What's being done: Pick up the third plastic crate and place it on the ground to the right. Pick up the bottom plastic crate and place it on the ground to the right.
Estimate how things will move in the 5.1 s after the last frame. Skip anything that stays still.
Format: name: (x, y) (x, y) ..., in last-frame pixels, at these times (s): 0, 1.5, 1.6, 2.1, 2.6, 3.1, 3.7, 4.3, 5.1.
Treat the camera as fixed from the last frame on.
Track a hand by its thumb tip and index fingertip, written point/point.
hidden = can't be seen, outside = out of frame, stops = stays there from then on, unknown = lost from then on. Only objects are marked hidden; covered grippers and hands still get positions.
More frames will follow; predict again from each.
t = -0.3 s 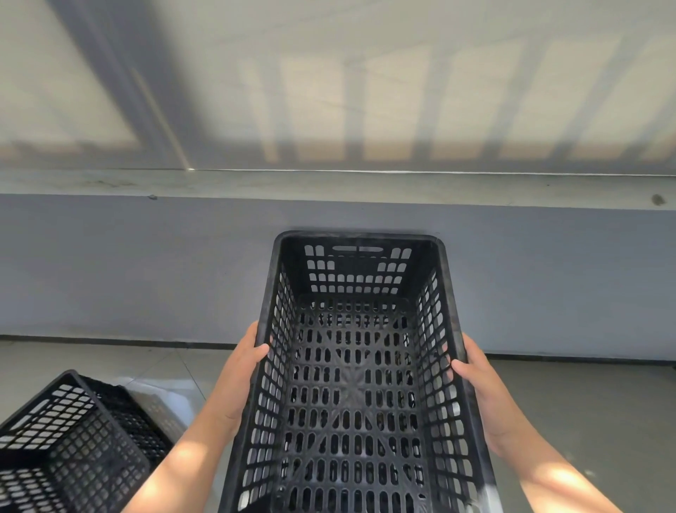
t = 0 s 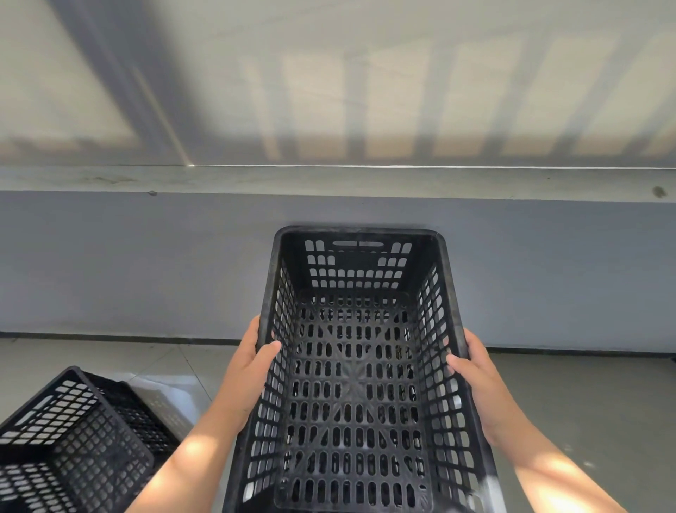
black plastic crate: (357, 376) (354, 401) stops
black plastic crate with chipped corner: (82, 446) (82, 446) (82, 446) (82, 446) (82, 446) (82, 446) (82, 446) (82, 446) (70, 479)
left hand: (277, 341)/(266, 311) (259, 340)/(238, 302) (241, 345)/(218, 307) outside unknown
right hand: (445, 358)/(442, 327) (434, 332)/(444, 286) (419, 308)/(418, 265) (131, 354)/(103, 306) outside outside outside (93, 419)/(92, 406) (96, 429)/(90, 425)

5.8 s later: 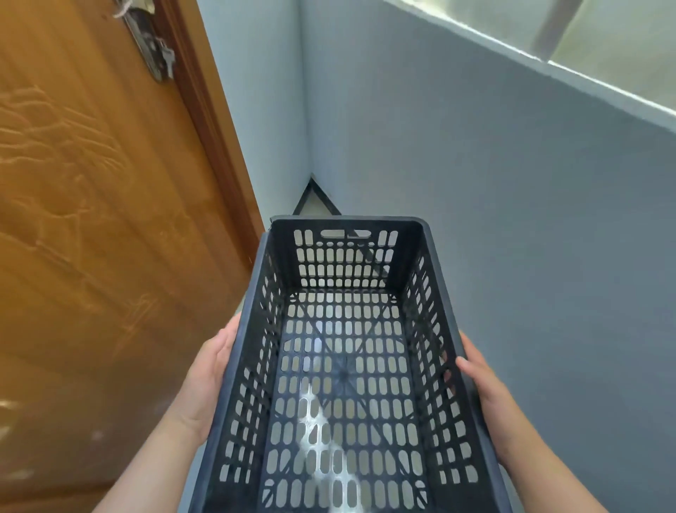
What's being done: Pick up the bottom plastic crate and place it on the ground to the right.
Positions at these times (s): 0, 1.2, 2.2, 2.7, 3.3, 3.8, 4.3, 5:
black plastic crate with chipped corner: (344, 372) outside hidden hidden hidden hidden hidden hidden

